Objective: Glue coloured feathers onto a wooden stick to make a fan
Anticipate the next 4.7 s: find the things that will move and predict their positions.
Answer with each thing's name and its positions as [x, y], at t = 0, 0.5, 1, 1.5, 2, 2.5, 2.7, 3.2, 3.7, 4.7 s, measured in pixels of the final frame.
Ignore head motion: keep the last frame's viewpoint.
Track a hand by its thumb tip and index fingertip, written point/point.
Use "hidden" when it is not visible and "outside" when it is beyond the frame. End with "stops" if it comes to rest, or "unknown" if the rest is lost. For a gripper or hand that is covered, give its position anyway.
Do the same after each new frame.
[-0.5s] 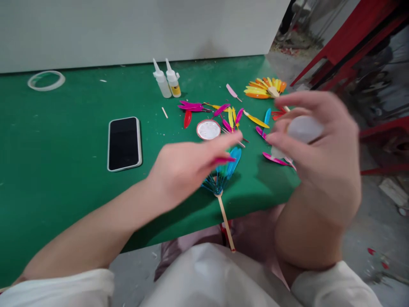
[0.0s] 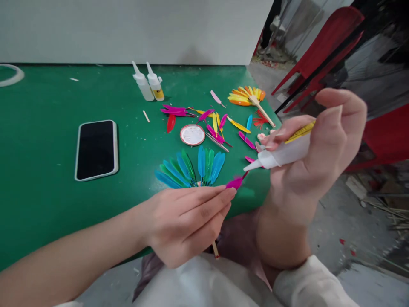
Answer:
magenta feather: [235, 183] [233, 181] [232, 182] [232, 182] [232, 183] [232, 183] [232, 184] [234, 186] [233, 185] [184, 130]
white glue bottle with yellow label: [288, 149] [298, 154] [293, 154] [300, 153] [302, 154] [287, 157] [288, 155] [284, 141] [297, 156] [264, 131]
left hand: [214, 220]/[232, 209] [210, 216]/[234, 202] [210, 218]/[233, 205] [211, 214]/[234, 202] [211, 219]/[234, 206] [212, 220]/[230, 208] [214, 219]/[229, 206] [214, 222]/[227, 212] [214, 219]/[228, 210] [163, 141]/[177, 126]
right hand: [326, 111]/[320, 102] [352, 118]/[336, 107] [333, 119]/[322, 114] [342, 118]/[338, 111] [351, 116]/[344, 110] [318, 119]/[314, 111] [315, 117]/[308, 112] [287, 113]/[295, 105] [348, 121]/[331, 127] [253, 135]/[251, 110]

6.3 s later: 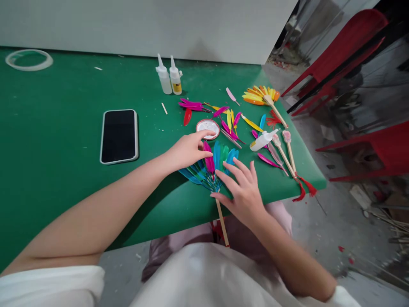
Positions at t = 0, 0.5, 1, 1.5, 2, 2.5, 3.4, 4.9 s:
blue and green feather fan with wooden handle: [213, 177] [213, 177] [213, 177] [213, 177] [213, 177] [214, 175] [225, 194] [262, 239]
magenta feather: [209, 159] [211, 158] [210, 159] [211, 159] [211, 159] [211, 159] [228, 165] [283, 222]
left hand: [212, 154]/[215, 134] [214, 154]/[217, 137] [211, 149]/[215, 134] [215, 152]/[217, 134] [215, 152]/[218, 135] [214, 153]/[218, 136] [234, 208]/[223, 206] [265, 249]/[252, 232]
right hand: [213, 191]/[216, 171] [211, 191]/[211, 177] [211, 191]/[212, 178] [211, 191]/[213, 176] [211, 191]/[213, 178] [215, 191]/[221, 183] [221, 224]/[228, 234] [287, 230]/[288, 220]

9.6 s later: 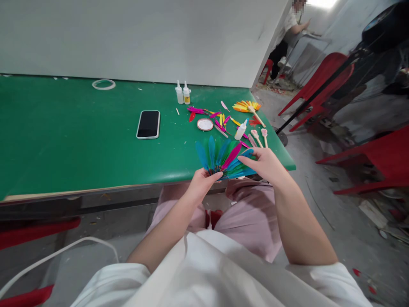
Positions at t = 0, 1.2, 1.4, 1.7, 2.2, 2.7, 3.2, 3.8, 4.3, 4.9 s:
right hand: [239, 157]/[239, 162] [236, 156]/[237, 162] [235, 155]/[235, 159] [235, 155]/[238, 160] [238, 154]/[237, 155] [240, 156]/[243, 158] [237, 153]/[236, 150] [234, 150]/[235, 152] [232, 153]/[235, 154] [236, 152]/[238, 153]

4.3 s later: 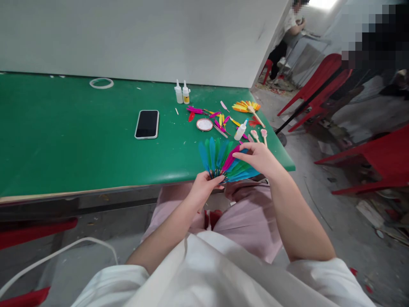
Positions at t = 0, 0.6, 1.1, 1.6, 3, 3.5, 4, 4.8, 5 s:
magenta feather: [231, 159] [231, 157] [230, 157] [228, 157] [215, 155] [211, 156] [212, 159] stops
left hand: [227, 176]/[226, 173] [226, 176]/[224, 172] [226, 175]/[225, 172] [226, 175]/[226, 172] [212, 151]/[206, 128] [211, 152]/[213, 131] [215, 148]/[216, 129] [214, 148]/[218, 135] [215, 149]/[217, 138]
right hand: [232, 154]/[235, 155] [236, 153]/[238, 154] [235, 156]/[242, 160] [234, 153]/[236, 155] [221, 173]/[222, 173] stops

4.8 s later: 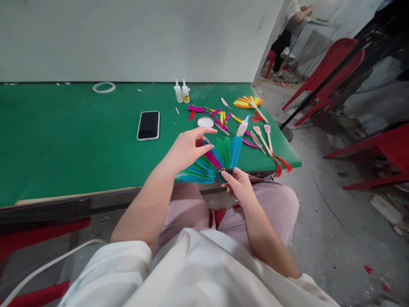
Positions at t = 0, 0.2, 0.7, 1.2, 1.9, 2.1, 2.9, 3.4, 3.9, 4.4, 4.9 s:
blue and green feather fan with wooden handle: [220, 168] [221, 168] [220, 168] [220, 170] [220, 169] [222, 165] [215, 106] [196, 105] [199, 109] [201, 111] [208, 118]
magenta feather: [212, 158] [213, 158] [212, 160] [212, 160] [213, 160] [216, 151] [199, 119] [189, 99] [191, 101] [194, 102] [201, 108]
left hand: [214, 147]/[217, 134] [214, 147]/[217, 137] [217, 152]/[220, 138] [220, 156]/[221, 139] [219, 155]/[221, 138] [211, 145]/[210, 126] [165, 49]/[173, 58] [188, 90]/[188, 73] [192, 92]/[194, 76] [197, 99]/[201, 81] [205, 108]/[212, 89]
right hand: [222, 171]/[221, 173] [222, 171]/[221, 173] [222, 172]/[222, 176] [221, 174]/[221, 175] [221, 173]/[221, 174] [223, 168]/[223, 168] [214, 114]/[211, 105] [213, 121]/[211, 101] [204, 127]/[205, 130] [205, 124]/[206, 129] [210, 117]/[209, 114]

